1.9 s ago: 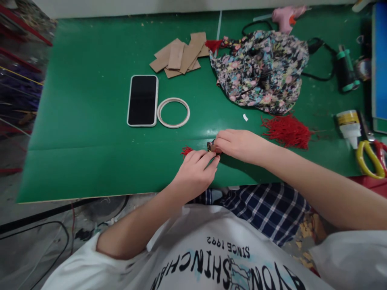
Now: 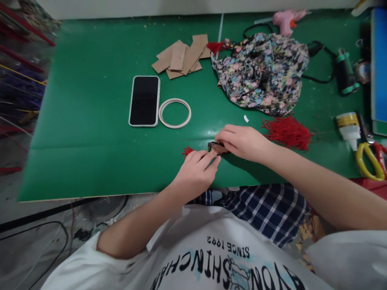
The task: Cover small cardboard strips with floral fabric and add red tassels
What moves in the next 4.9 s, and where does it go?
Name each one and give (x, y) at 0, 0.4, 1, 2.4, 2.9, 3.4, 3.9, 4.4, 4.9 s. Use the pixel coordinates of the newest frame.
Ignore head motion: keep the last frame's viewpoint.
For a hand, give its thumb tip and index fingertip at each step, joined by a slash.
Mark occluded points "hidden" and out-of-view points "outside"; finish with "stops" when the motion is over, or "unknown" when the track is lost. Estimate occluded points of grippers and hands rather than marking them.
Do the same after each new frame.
left hand: (215, 169)/(221, 159) (215, 169)/(221, 159) (203, 158)/(207, 151) (209, 161)/(215, 153) (211, 163)/(217, 155) (211, 162)/(216, 155) (212, 162)/(218, 153) stops
right hand: (223, 143)/(218, 143) (224, 146)/(216, 146) (221, 155)/(220, 155) (223, 153)/(221, 152) (223, 152)/(219, 149) (220, 152)/(220, 151) (219, 150)/(220, 150) stops

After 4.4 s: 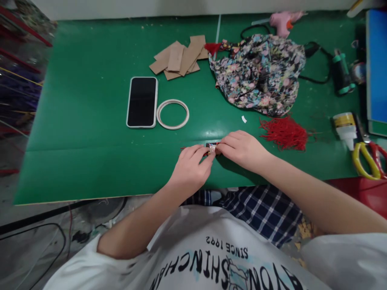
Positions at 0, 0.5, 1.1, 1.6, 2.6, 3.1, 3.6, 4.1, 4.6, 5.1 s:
left hand: (211, 163)/(217, 153) (212, 163)/(217, 152) (212, 162)/(217, 152) (211, 162)/(216, 153) (211, 162)/(217, 152) (199, 158)/(199, 154) (198, 157)/(197, 155) (198, 156)/(198, 154) (207, 157)/(205, 152) (207, 155)/(205, 153)
right hand: (220, 150)/(219, 150) (218, 149)/(219, 148) (218, 149)/(219, 149) (215, 150)/(217, 150) (223, 146)/(214, 144) (223, 156)/(213, 153) stops

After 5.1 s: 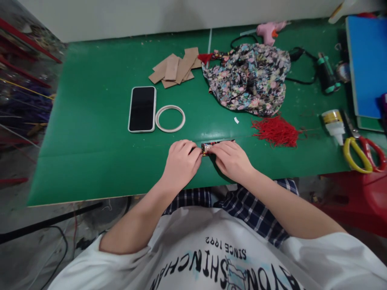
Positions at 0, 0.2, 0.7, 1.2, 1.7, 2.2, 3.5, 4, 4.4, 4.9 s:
floral fabric-covered cardboard strip with red tassel: (213, 147) (213, 148) (212, 148) (212, 148) (213, 149) (219, 170) (312, 89) hidden hidden (325, 52)
left hand: (202, 155)/(201, 153) (202, 155)/(200, 154) (201, 155)/(201, 153) (202, 155)/(200, 153) (200, 156)/(200, 151) (190, 160)/(192, 155) (227, 163)/(229, 145) (245, 84)/(265, 88) (252, 129)/(256, 109) (223, 156)/(225, 144)
right hand: (217, 155)/(207, 150) (215, 155)/(206, 150) (215, 154)/(207, 147) (216, 155)/(207, 148) (215, 155)/(212, 144) (230, 186)/(225, 171) unknown

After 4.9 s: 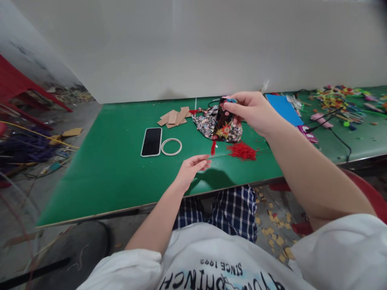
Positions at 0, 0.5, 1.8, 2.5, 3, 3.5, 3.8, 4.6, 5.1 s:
floral fabric-covered cardboard strip with red tassel: (224, 119) (224, 118) (213, 156) (212, 155) (208, 144) (194, 105) (186, 100) (178, 99) (186, 100)
left hand: (207, 161)/(208, 157) (193, 127)/(217, 130) (199, 181)/(199, 177) (193, 175)/(194, 173) (204, 147)/(204, 144) (194, 102)/(192, 102) (186, 97)/(185, 97) (177, 97)/(173, 93) (188, 99)/(183, 93)
right hand: (224, 105)/(224, 110) (222, 104)/(225, 106) (214, 146)/(215, 149) (213, 145)/(213, 143) (205, 136)/(205, 135) (212, 135)/(210, 139) (205, 142)/(203, 144) stops

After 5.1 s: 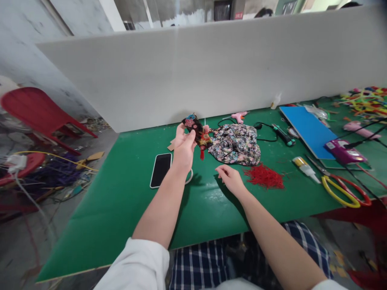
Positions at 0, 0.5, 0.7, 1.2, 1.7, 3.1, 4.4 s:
floral fabric-covered cardboard strip with red tassel: (197, 130) (223, 141) (226, 139) (238, 137) (240, 136) (219, 143) (210, 144)
left hand: (198, 130)/(193, 123) (225, 143)/(221, 134) (237, 153)/(232, 143) (237, 166)/(237, 167) (228, 153)/(230, 150) (222, 143)/(221, 147) (210, 137)/(215, 129)
right hand: (217, 169)/(216, 172) (230, 148)/(230, 149) (238, 144)/(234, 144) (244, 145)/(243, 144) (243, 146)/(244, 145) (227, 161)/(227, 163) (241, 150)/(237, 150)

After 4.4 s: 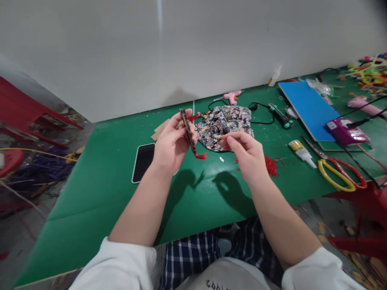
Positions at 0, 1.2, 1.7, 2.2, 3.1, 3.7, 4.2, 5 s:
floral fabric-covered cardboard strip with red tassel: (189, 132) (182, 141) (189, 145) (188, 145) (190, 148) (190, 151) (193, 156) (199, 177)
left hand: (187, 123)/(194, 112) (178, 123)/(192, 115) (183, 125)/(198, 117) (182, 124)/(198, 117) (189, 125)/(203, 121) (193, 126)/(205, 125) (195, 125)/(195, 123) (195, 170)/(198, 167)
right hand: (228, 138)/(223, 138) (207, 153)/(205, 156) (214, 144)/(189, 160) (213, 146)/(188, 162) (203, 156)/(192, 161) (197, 166)/(194, 166) (193, 175)/(189, 172) (210, 186)/(215, 181)

